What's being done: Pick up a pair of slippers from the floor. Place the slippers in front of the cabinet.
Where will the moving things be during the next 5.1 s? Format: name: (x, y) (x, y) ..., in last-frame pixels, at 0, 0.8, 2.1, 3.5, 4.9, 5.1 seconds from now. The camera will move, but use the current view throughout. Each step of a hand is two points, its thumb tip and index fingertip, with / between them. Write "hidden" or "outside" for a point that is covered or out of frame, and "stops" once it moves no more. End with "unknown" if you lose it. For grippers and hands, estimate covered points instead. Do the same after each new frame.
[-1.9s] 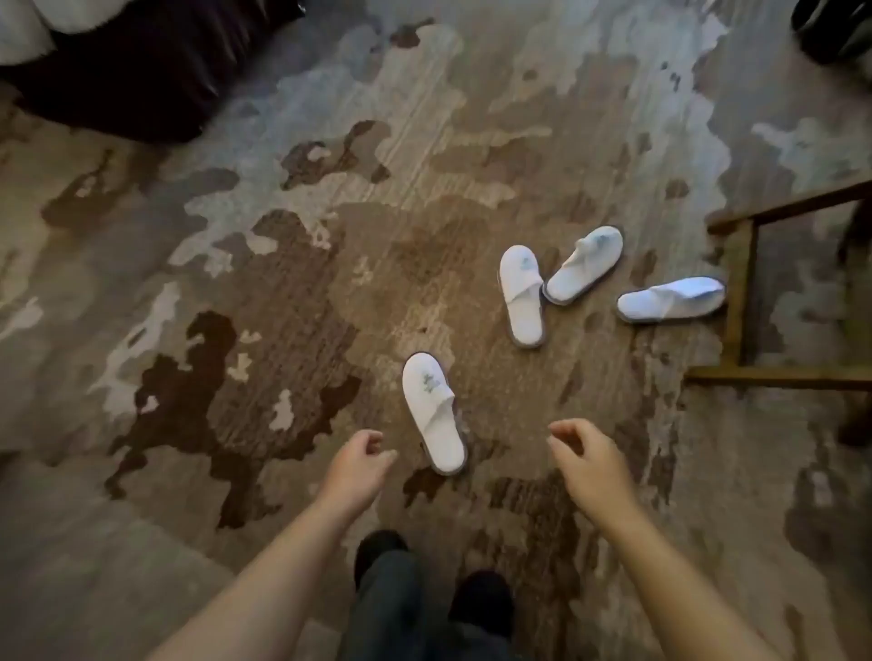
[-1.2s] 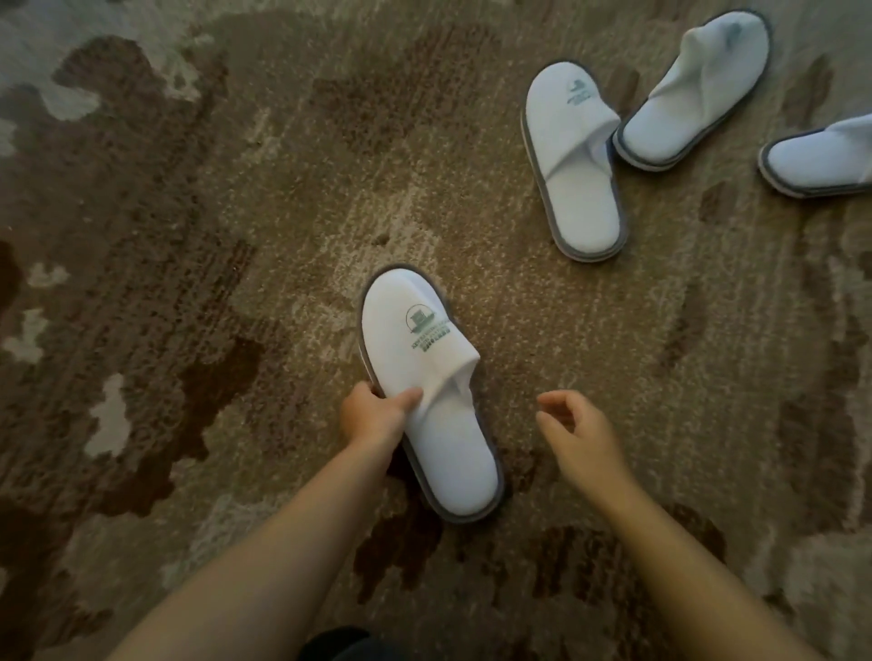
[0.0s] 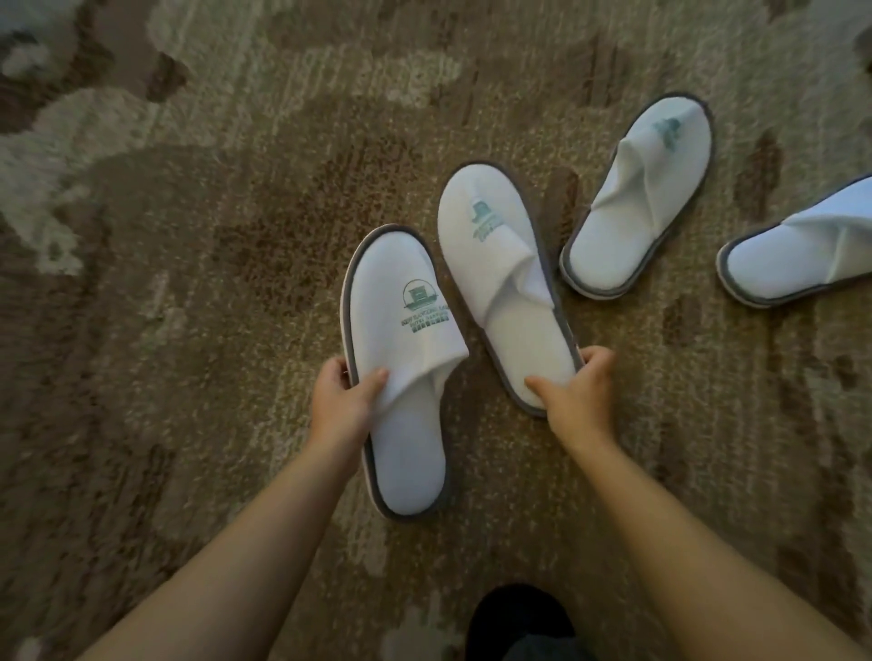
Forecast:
white slipper with green logo: (401, 371) hidden hidden hidden outside outside

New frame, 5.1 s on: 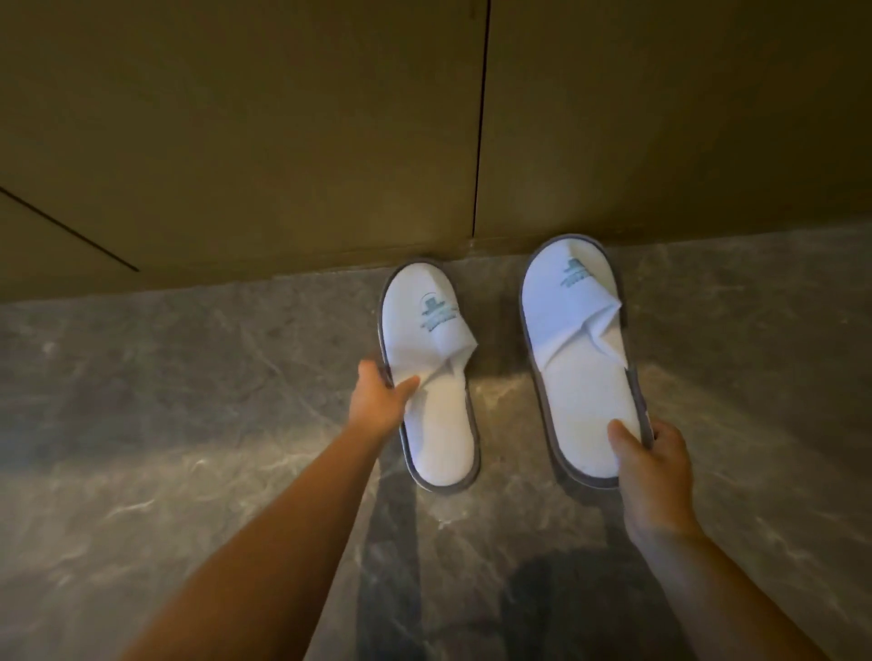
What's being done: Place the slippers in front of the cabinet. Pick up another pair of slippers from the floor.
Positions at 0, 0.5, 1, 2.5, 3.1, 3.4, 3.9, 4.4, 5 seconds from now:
white slipper with green logo: (429, 375) (427, 371) (400, 368) (400, 373) (400, 373) (400, 373) (400, 373) (400, 373) hidden
white slipper with green logo: (582, 360) (570, 393) (566, 389) outside outside outside outside outside hidden
left hand: (420, 375)/(385, 360) (480, 482)/(444, 386) (454, 470)/(446, 408) (651, 437)/(624, 364) (650, 438)/(625, 364) (681, 420)/(645, 374) unknown
right hand: (606, 418)/(628, 410) (602, 444)/(620, 434) (604, 444)/(625, 436) (763, 409)/(832, 384) (774, 428)/(826, 377) (843, 400)/(837, 384) unknown

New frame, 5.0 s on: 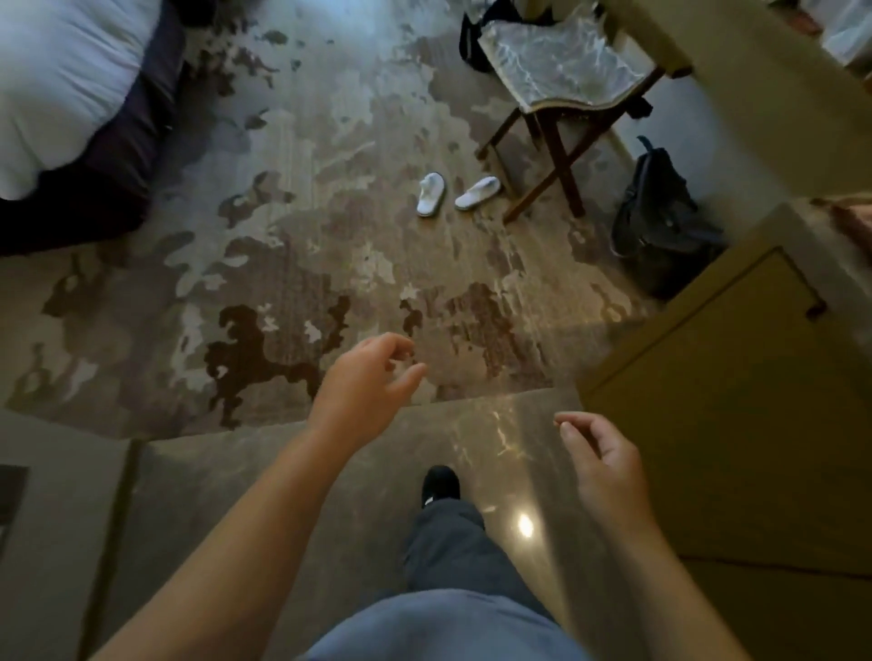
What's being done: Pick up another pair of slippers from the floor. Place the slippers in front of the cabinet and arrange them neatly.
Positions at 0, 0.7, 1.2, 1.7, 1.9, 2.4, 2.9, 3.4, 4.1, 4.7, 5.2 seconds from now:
white slipper with green logo: (431, 194) (431, 194) (431, 194) (431, 194) (431, 194) (430, 193) (434, 197) (441, 188) (427, 40) outside (508, 104)
white slipper with faint logo: (477, 192) (477, 192) (477, 192) (477, 192) (477, 192) (477, 191) (480, 193) (472, 185) (457, 38) outside (474, 77)
left hand: (423, 361)/(415, 340) (331, 93)/(329, 92) (372, 2)/(370, 5) (377, 53)/(375, 59) (398, 102)/(396, 106) (425, 197)/(420, 196) (434, 202)/(425, 201) (435, 194)/(433, 193) (424, 48)/(419, 44) outside (500, 98)/(516, 100)
right hand: (561, 421)/(550, 419) (412, 54)/(406, 55) (448, 19)/(444, 22) (449, 49)/(451, 53) (449, 106)/(454, 110) (459, 201)/(476, 202) (459, 205)/(477, 209) (462, 194)/(471, 198) (452, 49)/(463, 47) outside (435, 107)/(430, 118)

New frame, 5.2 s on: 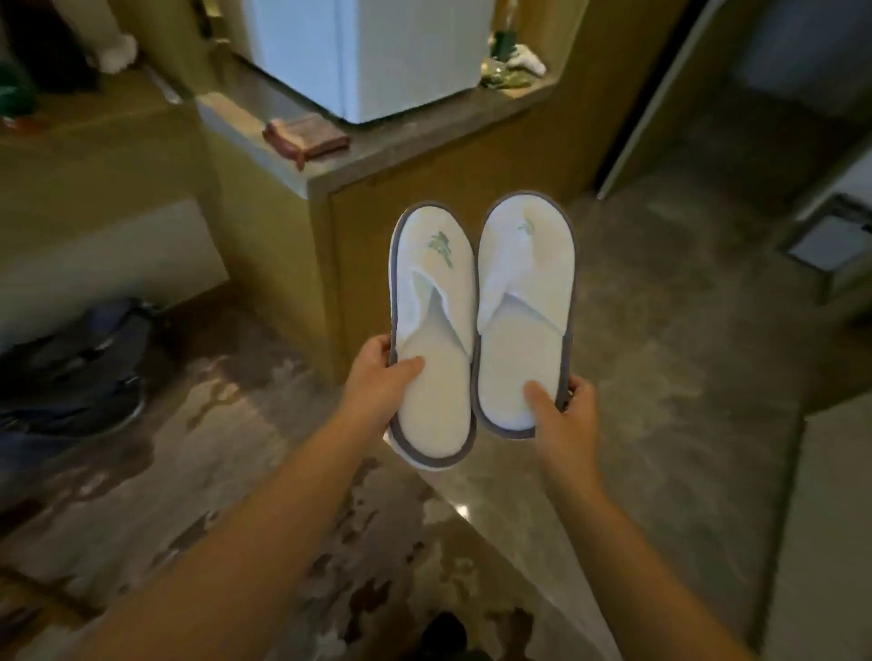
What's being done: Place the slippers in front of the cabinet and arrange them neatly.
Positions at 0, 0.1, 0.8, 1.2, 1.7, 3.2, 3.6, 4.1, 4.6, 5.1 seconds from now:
white slipper with green logo: (432, 335) (520, 312) (698, 176) (742, 153) (696, 134) (538, 267) (540, 268) (523, 283) stops
white slipper with faint logo: (525, 313) (613, 303) (781, 183) (814, 149) (736, 129) (546, 263) stops
left hand: (420, 353)/(406, 339) (506, 326)/(496, 311) (686, 179)/(677, 180) (736, 156)/(725, 155) (694, 136)/(687, 135) (538, 273)/(535, 271) (543, 273)/(537, 274) (525, 297)/(506, 292) (526, 306)/(504, 300) (526, 306)/(504, 300)
right hand: (528, 379)/(548, 371) (614, 363)/(633, 356) (766, 217)/(784, 219) (806, 175)/(818, 175) (747, 142)/(751, 143) (559, 267)/(559, 263) (542, 266)/(538, 265) (529, 282)/(526, 276) (531, 302)/(526, 281) (529, 303)/(524, 283)

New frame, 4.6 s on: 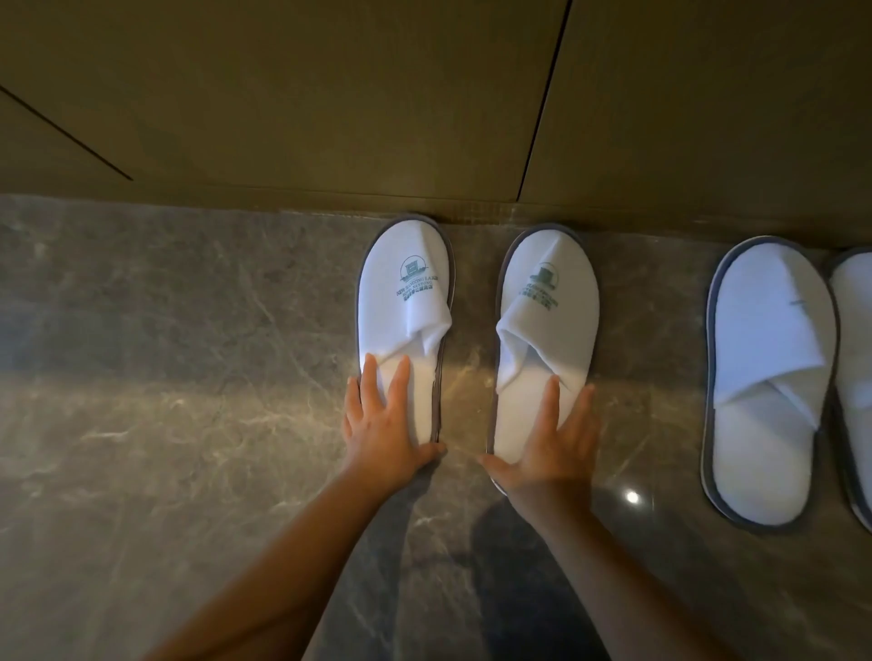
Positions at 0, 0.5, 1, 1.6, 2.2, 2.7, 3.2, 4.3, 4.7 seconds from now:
white slipper with green logo: (403, 338) (405, 337) (403, 371) stops
white slipper with green logo: (856, 382) (856, 382) (856, 382) (856, 382) (856, 382) outside outside (704, 379) (680, 370)
white slipper with faint logo: (768, 382) (768, 382) (768, 382) (770, 371) outside outside outside outside outside
left hand: (449, 437)/(398, 352) (445, 440)/(394, 352) (451, 424)/(398, 339) (577, 459)/(566, 374) (760, 459)/(737, 383) outside/(806, 387) outside/(809, 399) (564, 444)/(544, 366) (564, 441)/(543, 366)
right hand: (474, 446)/(557, 371) (471, 443)/(547, 367) (473, 434)/(550, 364) (686, 451)/(799, 421) (864, 501)/outside outside outside (665, 436)/(738, 407) (615, 452)/(698, 396)

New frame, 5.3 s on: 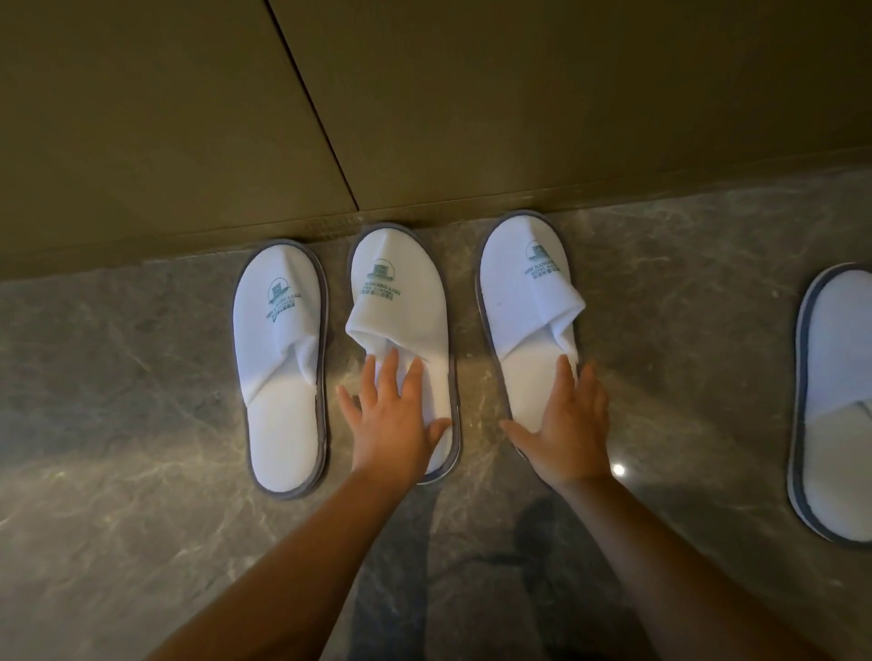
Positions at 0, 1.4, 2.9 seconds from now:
white slipper with faint logo: (835, 402) (706, 324) (690, 314)
left hand: (449, 412)/(415, 352) (576, 462)/(568, 369) (585, 459)/(572, 369)
right hand: (497, 412)/(561, 349) (656, 427)/(713, 374) (642, 406)/(702, 358)

